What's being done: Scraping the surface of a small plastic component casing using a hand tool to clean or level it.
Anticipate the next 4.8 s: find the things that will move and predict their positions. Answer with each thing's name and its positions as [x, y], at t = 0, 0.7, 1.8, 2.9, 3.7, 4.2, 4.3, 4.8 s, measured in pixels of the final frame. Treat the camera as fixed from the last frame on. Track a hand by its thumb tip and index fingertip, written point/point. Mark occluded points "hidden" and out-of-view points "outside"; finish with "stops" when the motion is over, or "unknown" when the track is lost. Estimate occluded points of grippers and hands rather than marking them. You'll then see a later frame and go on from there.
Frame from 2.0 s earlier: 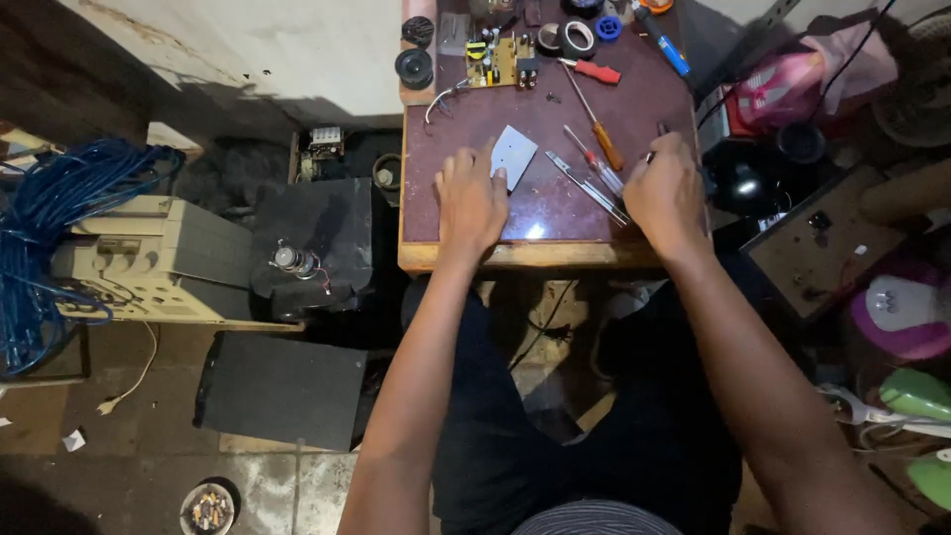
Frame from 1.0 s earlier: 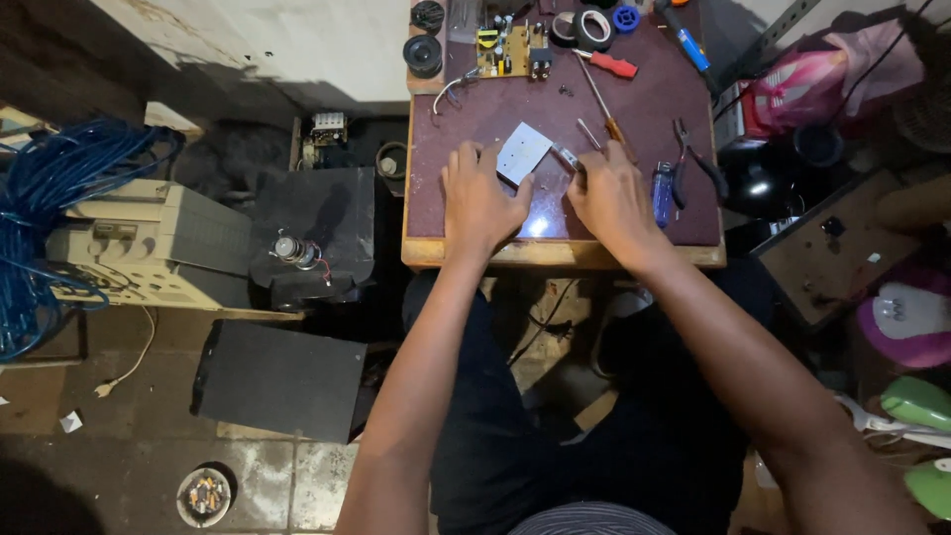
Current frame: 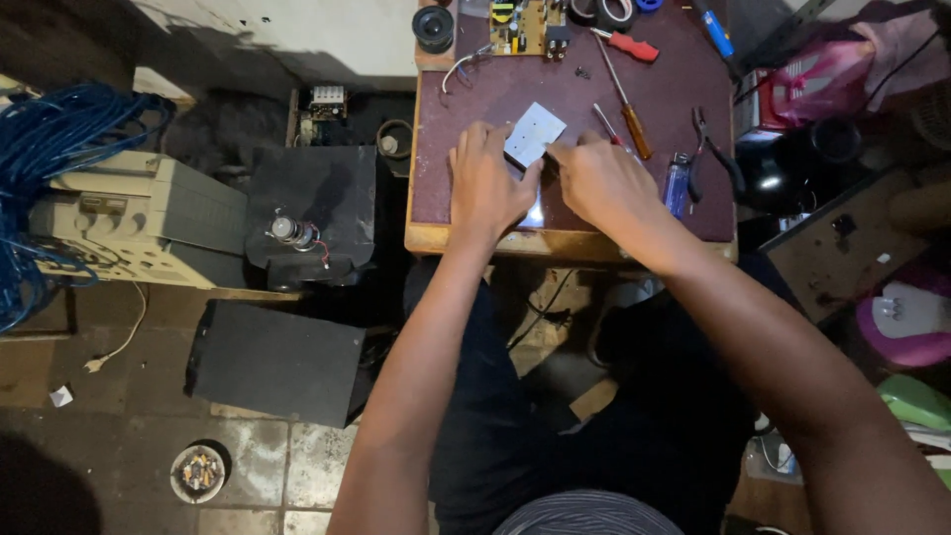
left hand: [537, 165]/[512, 131] [535, 167]/[513, 132] [535, 170]/[514, 134] [538, 169]/[514, 134] [540, 169]/[513, 133] [542, 168]/[511, 133] [544, 167]/[511, 135] [563, 179]/[526, 111]

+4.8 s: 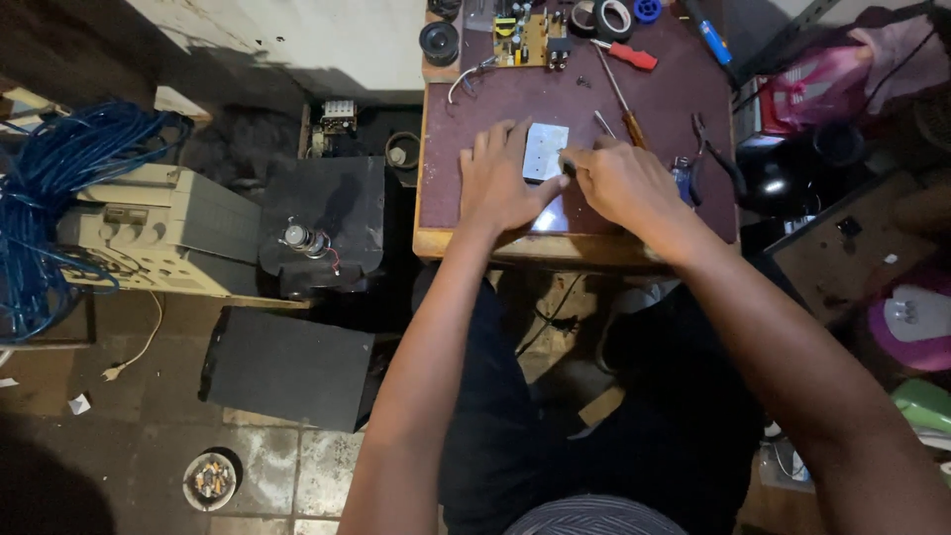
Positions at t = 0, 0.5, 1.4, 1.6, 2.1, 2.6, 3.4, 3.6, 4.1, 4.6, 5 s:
left hand: [566, 184]/[530, 119] [573, 187]/[524, 138] [575, 186]/[526, 140] [570, 179]/[526, 137] [568, 182]/[528, 137] [562, 183]/[529, 139] [564, 184]/[529, 139] [561, 185]/[528, 139] [563, 181]/[527, 134] [559, 186]/[530, 138] [545, 184]/[530, 137]
right hand: [581, 168]/[569, 160] [581, 172]/[578, 170] [581, 169]/[587, 173] [581, 168]/[584, 170] [577, 162]/[585, 169] [582, 160]/[593, 166] [576, 160]/[583, 165] [574, 146]/[575, 150] [581, 161]/[590, 168] [573, 157]/[567, 161] [564, 156]/[573, 160]

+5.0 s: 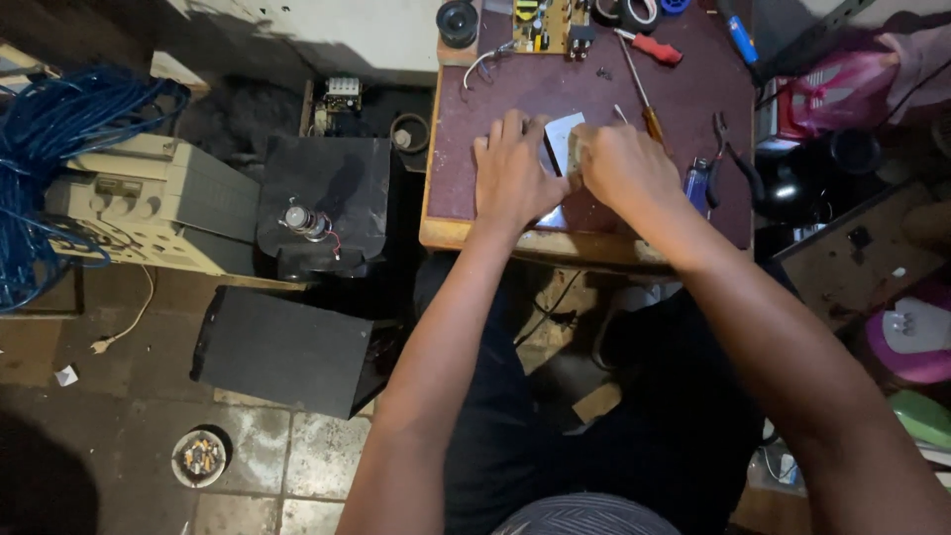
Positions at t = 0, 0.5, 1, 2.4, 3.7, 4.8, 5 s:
left hand: [560, 179]/[547, 129] [578, 175]/[544, 129] [575, 176]/[545, 127] [588, 184]/[547, 128] [577, 181]/[546, 129] stops
right hand: [582, 151]/[590, 155] [585, 155]/[590, 159] [583, 157]/[588, 162] [606, 169]/[600, 178] [589, 165]/[595, 176] [593, 164]/[582, 160] [590, 162]/[583, 164]

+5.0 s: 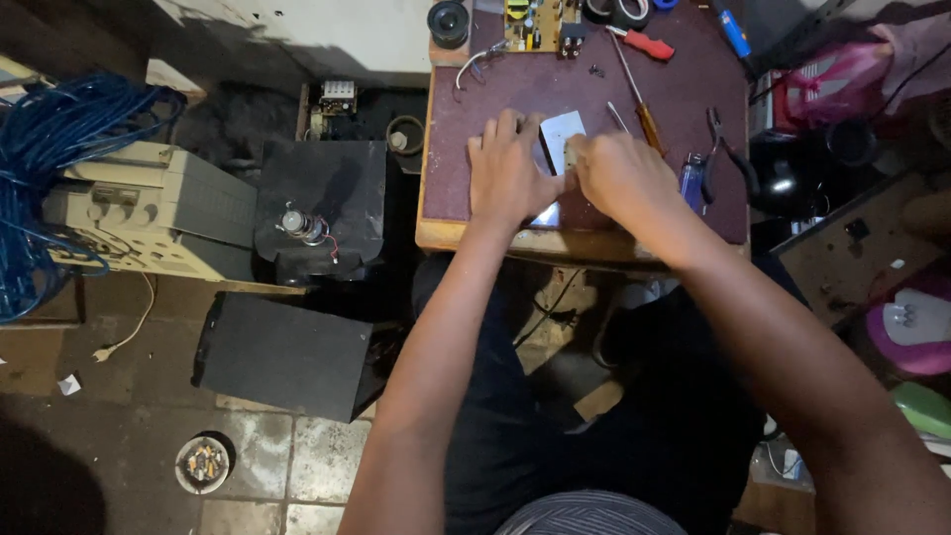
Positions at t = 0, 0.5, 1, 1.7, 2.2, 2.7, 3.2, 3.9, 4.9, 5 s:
right hand: [584, 160]/[577, 163] [574, 156]/[564, 153] [580, 166]/[566, 158] [574, 163]/[558, 154] [571, 146]/[569, 145] [583, 156]/[577, 158] [575, 145]/[580, 156] [583, 157]/[583, 161] [600, 155]/[609, 165] [592, 144]/[601, 155]

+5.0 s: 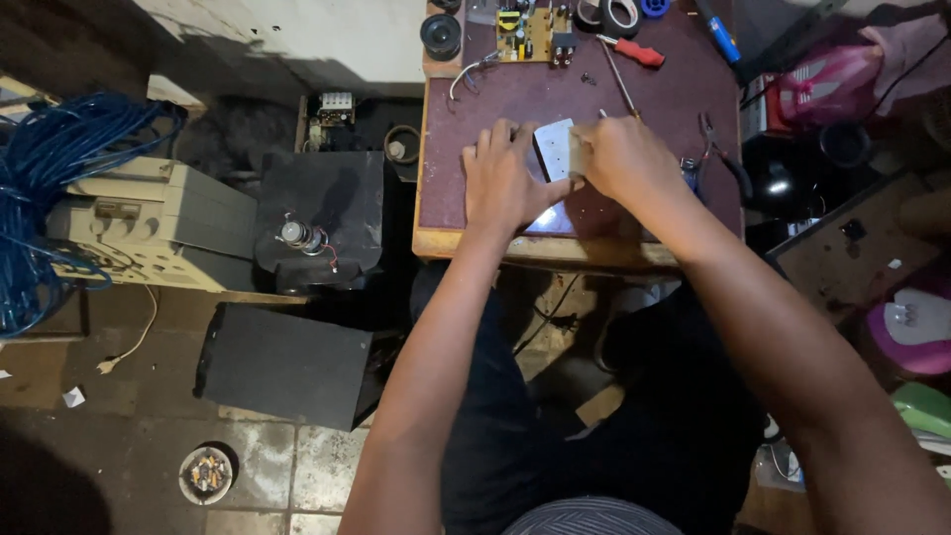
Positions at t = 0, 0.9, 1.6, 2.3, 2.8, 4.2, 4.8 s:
right hand: [585, 150]/[595, 161] [587, 147]/[583, 153] [584, 148]/[595, 159] [579, 143]/[577, 153] [578, 170]/[581, 175] [573, 166]/[580, 169] [581, 178]/[580, 180]

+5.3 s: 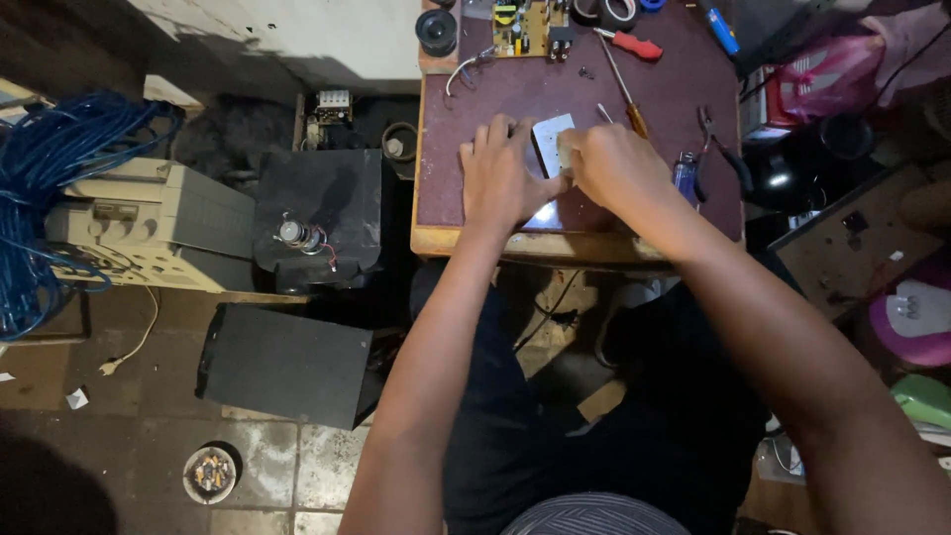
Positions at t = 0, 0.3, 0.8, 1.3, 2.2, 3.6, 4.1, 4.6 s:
small silver-white rectangular finned block: [553, 144] [554, 143] [551, 144] [553, 144] [557, 145] [565, 163] [569, 186] [577, 230]
metal utility knife: hidden hidden hidden hidden [584, 166] [605, 142] [627, 147] [631, 166]
left hand: [568, 180]/[532, 128] [563, 183]/[532, 128] [565, 184]/[533, 128] [568, 182]/[532, 127] [571, 185]/[534, 128] [580, 206]/[539, 130] [580, 217]/[536, 159] [610, 250]/[579, 190]
right hand: [573, 154]/[582, 163] [569, 169]/[577, 176] [562, 146]/[576, 154] [575, 161]/[580, 164] [595, 171]/[591, 176] [614, 151]/[617, 143] [615, 149]/[616, 142] [602, 240]/[592, 223]

